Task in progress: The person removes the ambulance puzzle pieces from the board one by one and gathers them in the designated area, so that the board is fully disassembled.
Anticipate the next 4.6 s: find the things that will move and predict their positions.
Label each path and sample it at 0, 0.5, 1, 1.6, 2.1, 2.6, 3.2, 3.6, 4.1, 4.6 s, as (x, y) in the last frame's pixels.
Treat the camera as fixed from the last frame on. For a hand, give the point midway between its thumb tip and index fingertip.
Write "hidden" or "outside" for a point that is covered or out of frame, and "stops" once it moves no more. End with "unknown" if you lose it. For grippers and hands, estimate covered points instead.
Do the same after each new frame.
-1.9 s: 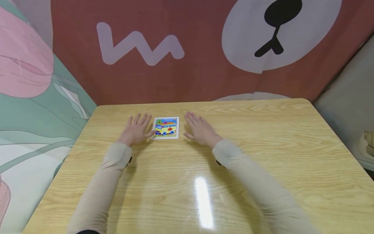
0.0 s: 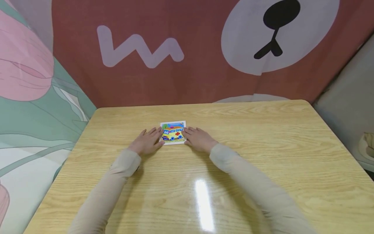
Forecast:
white ambulance puzzle board: (174, 133) (181, 133) (194, 134) (200, 136) stops
puzzle piece with green tree: (166, 127) (174, 127) (185, 128) (192, 129) stops
blue puzzle piece with red siren: (173, 126) (181, 127) (193, 127) (200, 129) stops
blue and orange corner puzzle piece: (181, 126) (188, 127) (200, 127) (207, 129) hidden hidden hidden hidden hidden hidden
puzzle piece with ambulance windshield: (167, 133) (174, 133) (186, 134) (193, 136) stops
right hand: (184, 138) (193, 139) (206, 140) (212, 142) (200, 129) (194, 130) stops

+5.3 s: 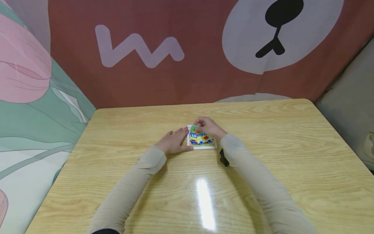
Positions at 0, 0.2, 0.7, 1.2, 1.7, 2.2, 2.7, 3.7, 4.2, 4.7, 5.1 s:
puzzle piece with green tree: (195, 129) (195, 128) (204, 121) (220, 115) (228, 117) (233, 121) (231, 125) stops
right hand: (196, 127) (197, 127) (206, 118) (222, 111) (231, 115) (238, 119) (236, 123) (229, 121) (208, 125) (202, 130) (202, 130)

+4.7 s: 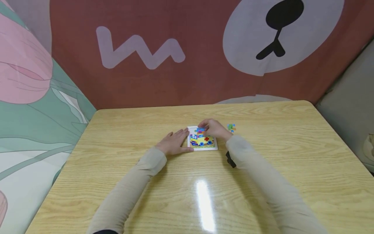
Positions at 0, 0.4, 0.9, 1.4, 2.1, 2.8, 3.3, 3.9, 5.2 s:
blue puzzle piece with red siren: (201, 131) (201, 131) (201, 131) (201, 131) (201, 129) (201, 128) (209, 122) (226, 118) (243, 124)
right hand: (202, 131) (202, 132) (202, 131) (202, 131) (201, 130) (204, 126) (213, 121) (232, 116) (249, 122)

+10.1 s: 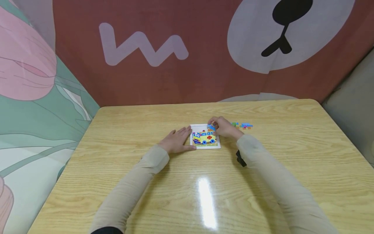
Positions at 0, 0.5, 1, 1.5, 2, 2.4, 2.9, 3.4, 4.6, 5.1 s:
blue and orange corner puzzle piece: (212, 129) (212, 128) (211, 128) (212, 125) (223, 121) (235, 118) (249, 119) (256, 122) (257, 125) (258, 126)
right hand: (212, 130) (212, 129) (212, 129) (215, 124) (226, 119) (239, 116) (255, 118) (260, 120) (263, 123) (263, 123)

